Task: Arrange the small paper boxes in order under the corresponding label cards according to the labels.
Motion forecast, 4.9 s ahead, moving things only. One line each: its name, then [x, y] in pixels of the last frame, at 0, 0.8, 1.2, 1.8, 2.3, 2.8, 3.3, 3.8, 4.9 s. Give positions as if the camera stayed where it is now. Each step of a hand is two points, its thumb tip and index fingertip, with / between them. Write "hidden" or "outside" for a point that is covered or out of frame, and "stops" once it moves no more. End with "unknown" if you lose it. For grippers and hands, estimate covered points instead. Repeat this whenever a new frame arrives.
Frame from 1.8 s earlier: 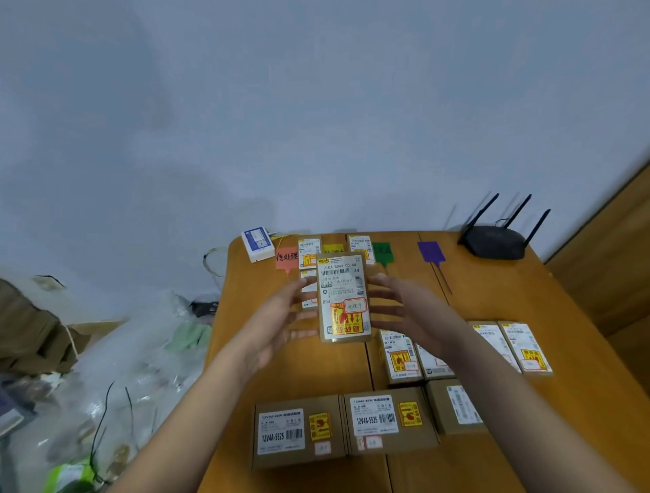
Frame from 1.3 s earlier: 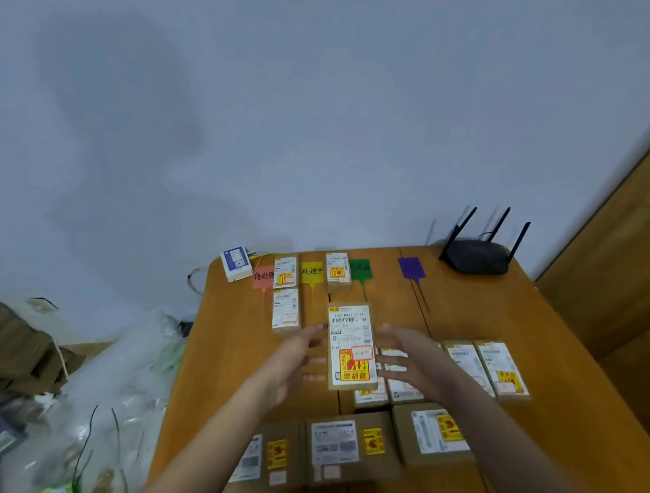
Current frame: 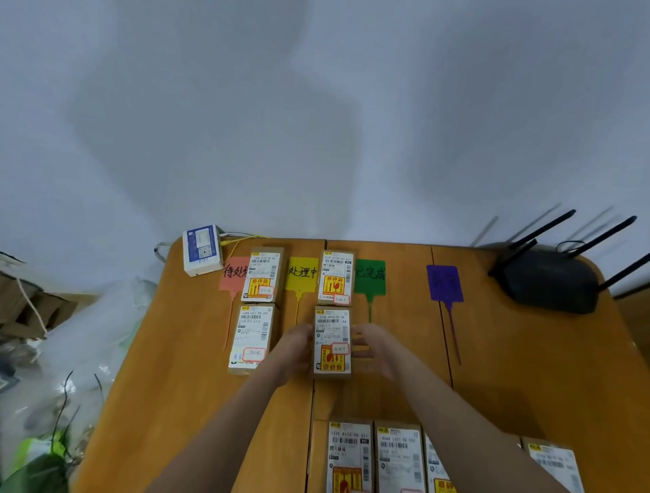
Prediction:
small box with yellow fragile sticker: [349, 459] [349, 459] [345, 463] [351, 419] outside outside hidden outside [238, 419]
left hand: [318, 325]/[329, 336] [330, 429]/[331, 430] [339, 475]/[346, 485] [328, 460]/[337, 437] outside unknown
right hand: [350, 330]/[344, 334] [373, 432]/[368, 437] [367, 465]/[355, 467] [385, 448]/[372, 446] outside unknown

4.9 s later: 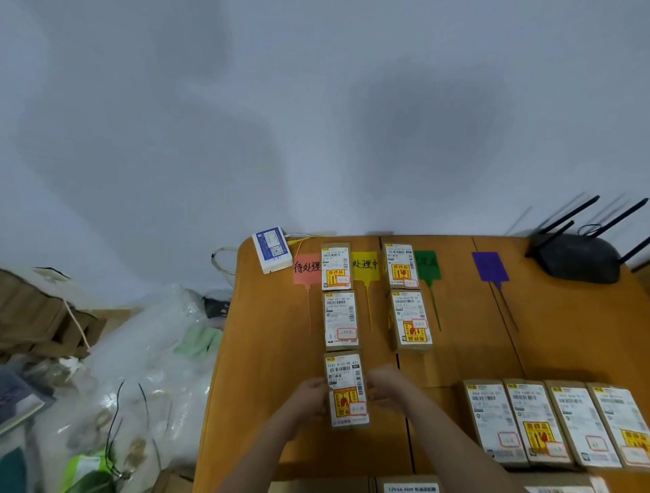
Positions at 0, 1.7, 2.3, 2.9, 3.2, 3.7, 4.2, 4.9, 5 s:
small box with white label: [495, 422] [495, 422] [490, 421] [551, 371] [621, 381] [633, 427] [588, 394] [489, 276] [479, 271]
left hand: [333, 385]/[341, 389] [532, 478]/[544, 478] [505, 423]/[508, 424] [562, 364]/[539, 340] [623, 381]/[617, 346] outside/[637, 397] [603, 401]/[585, 371] [489, 271]/[498, 273] [478, 273]/[480, 269]
right hand: [361, 381]/[360, 389] [570, 412]/[554, 437] [510, 383]/[495, 406] [618, 347]/[578, 346] outside outside outside/[631, 375] [517, 262]/[506, 271] [504, 258]/[496, 264]

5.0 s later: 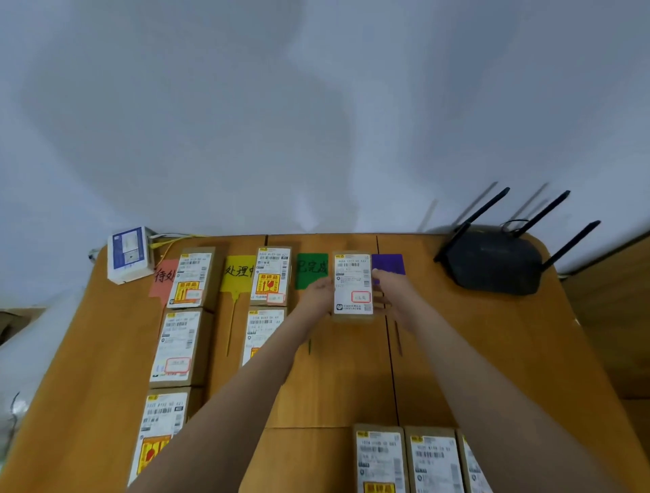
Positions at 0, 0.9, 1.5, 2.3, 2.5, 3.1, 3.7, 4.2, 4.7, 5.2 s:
small box with yellow fragile sticker: [381, 460] [381, 460] [375, 472] outside hidden hidden hidden outside [374, 464] [356, 375]
left hand: [337, 291]/[345, 284] [340, 395]/[341, 396] [363, 491]/outside unknown
right hand: [368, 273]/[360, 280] [412, 397]/[402, 403] [402, 482]/[398, 470] outside unknown

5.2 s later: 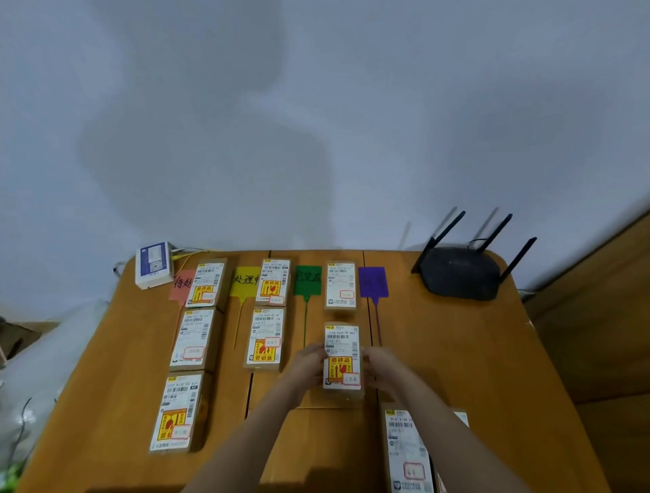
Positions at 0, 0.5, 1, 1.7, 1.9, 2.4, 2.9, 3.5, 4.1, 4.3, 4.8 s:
small box with yellow fragile sticker: [342, 358] [343, 344] stops
small box with white label: [407, 451] [407, 451] [407, 451] [408, 452] [404, 453] [397, 411] outside hidden outside [231, 492] [437, 381]
left hand: [336, 350]/[340, 349] [340, 336]/[341, 335] [338, 336]/[329, 332] [395, 450]/[403, 455] [398, 445]/[405, 452] [365, 402]/[374, 383] outside unknown
right hand: [357, 353]/[351, 363] [354, 342]/[349, 345] [363, 343]/[363, 339] [429, 440]/[424, 442] [423, 442]/[418, 435] [436, 402]/[422, 394] outside/[347, 478] unknown

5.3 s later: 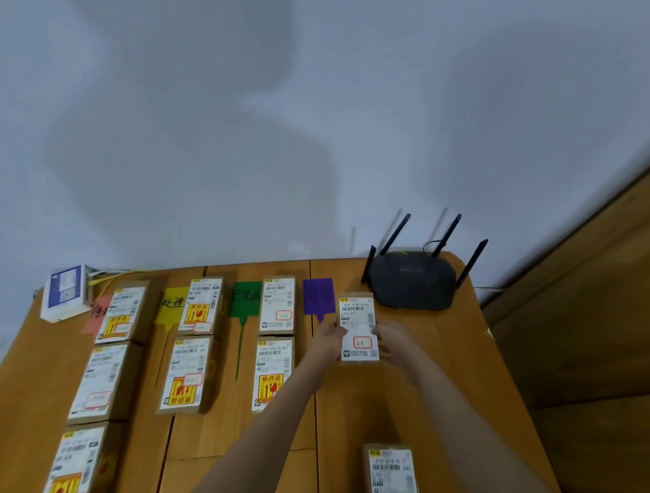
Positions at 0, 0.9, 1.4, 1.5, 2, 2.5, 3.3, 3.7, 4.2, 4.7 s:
small box with white label: [357, 328] [356, 308] stops
small box with yellow fragile sticker: [391, 471] [391, 471] [391, 471] [391, 471] [377, 415] outside outside [359, 448] [366, 378] [366, 376]
left hand: [348, 327]/[350, 323] [342, 318]/[342, 315] [356, 416]/[354, 413] [363, 456]/[366, 455] [359, 467]/[370, 450] unknown
right hand: [373, 335]/[366, 329] [374, 319]/[369, 321] [408, 414]/[406, 410] [415, 455]/[413, 455] [412, 454]/[398, 446] outside outside [386, 465]/[371, 455] [380, 380]/[377, 386] [383, 365]/[393, 357]

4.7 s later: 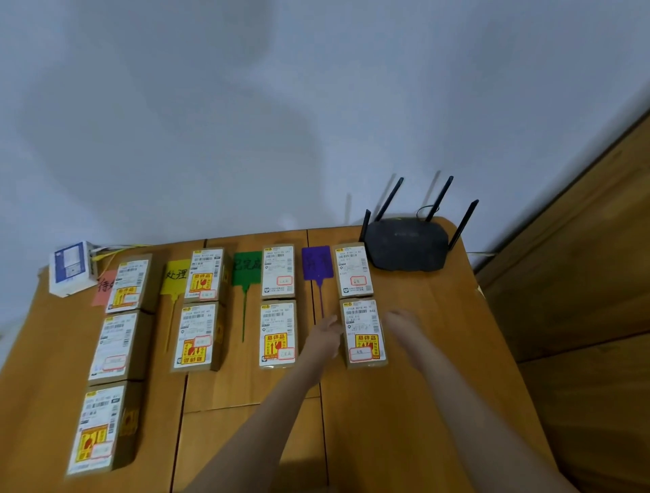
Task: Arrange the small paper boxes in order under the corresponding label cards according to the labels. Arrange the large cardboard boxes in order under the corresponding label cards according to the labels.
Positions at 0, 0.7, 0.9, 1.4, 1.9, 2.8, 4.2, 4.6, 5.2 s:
large flat cardboard box: outside outside outside outside outside outside [169, 465] [204, 414] [204, 407]
left hand: [342, 328]/[344, 321] [176, 452]/[196, 420] outside/[99, 490] outside outside outside outside/[76, 477] [123, 429]/[135, 417] [107, 426]/[94, 400]
right hand: [379, 319]/[388, 313] [217, 425]/[221, 406] outside/[126, 469] outside outside outside outside [211, 421]/[206, 431] [200, 428]/[230, 414]

